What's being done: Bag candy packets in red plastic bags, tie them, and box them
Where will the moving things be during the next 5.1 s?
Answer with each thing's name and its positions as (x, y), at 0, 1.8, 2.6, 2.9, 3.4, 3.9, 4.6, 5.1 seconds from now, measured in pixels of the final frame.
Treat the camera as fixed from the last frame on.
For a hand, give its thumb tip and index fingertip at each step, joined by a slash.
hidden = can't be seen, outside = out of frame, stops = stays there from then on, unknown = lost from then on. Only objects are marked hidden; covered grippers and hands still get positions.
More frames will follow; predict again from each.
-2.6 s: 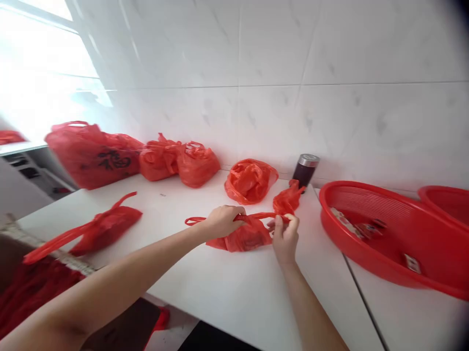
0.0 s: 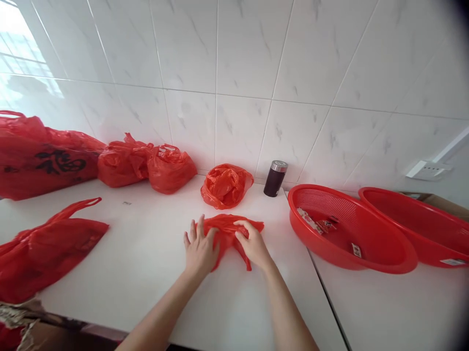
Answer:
red plastic bag: (229, 237) hidden hidden (254, 242) (247, 238) (242, 238) (237, 245) hidden
bunch of pink and dark red candy packets: (314, 223) hidden hidden (339, 230) (248, 225) (243, 239) (232, 256) (232, 256)
small red candy packet with white label: (357, 251) (357, 251) (357, 251) (357, 251) (357, 251) (357, 251) (357, 251) (371, 246)

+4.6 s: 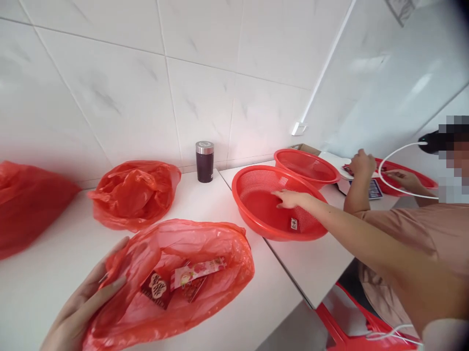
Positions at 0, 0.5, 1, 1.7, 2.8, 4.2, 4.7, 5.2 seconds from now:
red plastic bag: (176, 281) hidden hidden (177, 278) (151, 309) (120, 298) (87, 302) outside
small red candy packet with white label: (294, 224) (286, 220) (260, 205) (201, 242) hidden hidden hidden hidden

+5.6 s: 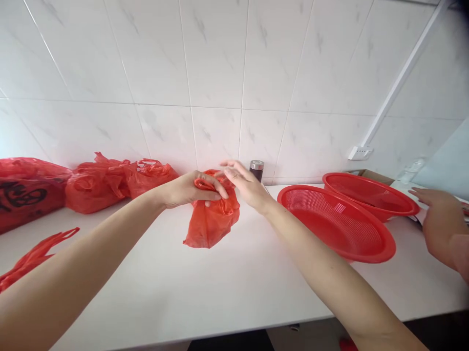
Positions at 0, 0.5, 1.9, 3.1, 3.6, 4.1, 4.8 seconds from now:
red plastic bag: (211, 214) (214, 230) (216, 232) (218, 228) (205, 223) (87, 279) (48, 295)
left hand: (217, 196)/(221, 200) (212, 197)/(224, 187) (200, 222)/(199, 225) (191, 214)/(187, 211) (201, 207)/(197, 208) (92, 254)/(81, 256) (52, 276)/(27, 286)
right hand: (226, 172)/(217, 172) (221, 192)/(220, 196) (234, 215)/(234, 216) (244, 208)/(244, 207) (245, 206)/(249, 206) (244, 213)/(247, 209) (241, 215)/(245, 210)

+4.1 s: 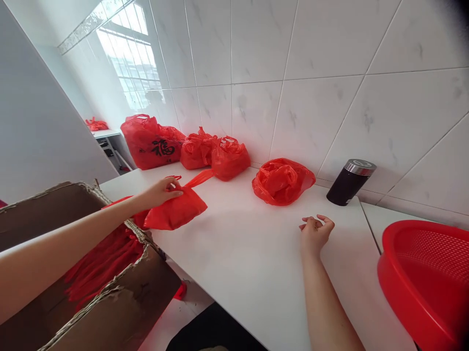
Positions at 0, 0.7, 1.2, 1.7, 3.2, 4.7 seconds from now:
red plastic bag: (174, 209) (161, 207) (161, 203) stops
left hand: (180, 194)/(175, 193) (163, 197)/(156, 197) (164, 194)/(161, 189) (175, 199)/(171, 179) (410, 324)/(390, 308) (272, 200)/(269, 195)

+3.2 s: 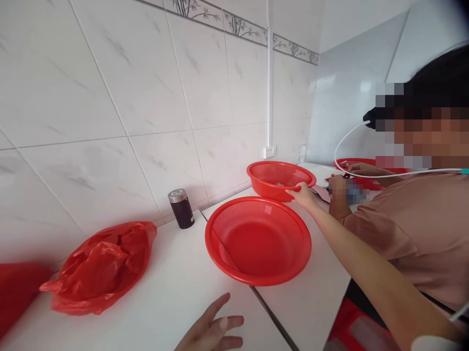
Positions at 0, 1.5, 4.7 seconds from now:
red plastic colander basket: (281, 180) (286, 199) (286, 199)
left hand: (224, 311)/(232, 291) (98, 316)/(94, 310) outside
right hand: (287, 188)/(296, 187) (226, 344)/(217, 308) outside

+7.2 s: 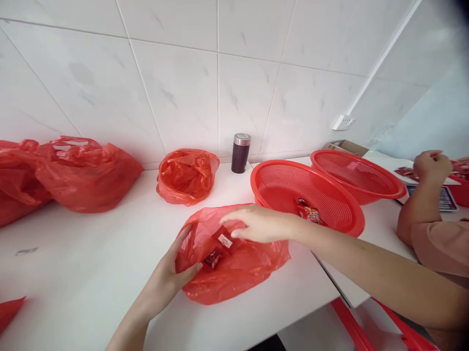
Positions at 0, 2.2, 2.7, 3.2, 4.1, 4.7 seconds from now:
red plastic bag: (231, 255) (220, 251) (217, 254) (218, 277) (198, 228) (186, 338)
left hand: (201, 257)/(191, 224) (196, 258)/(193, 227) (176, 241)/(173, 236) (167, 284)/(163, 277) (72, 167)/(81, 180) (243, 230)/(224, 217)

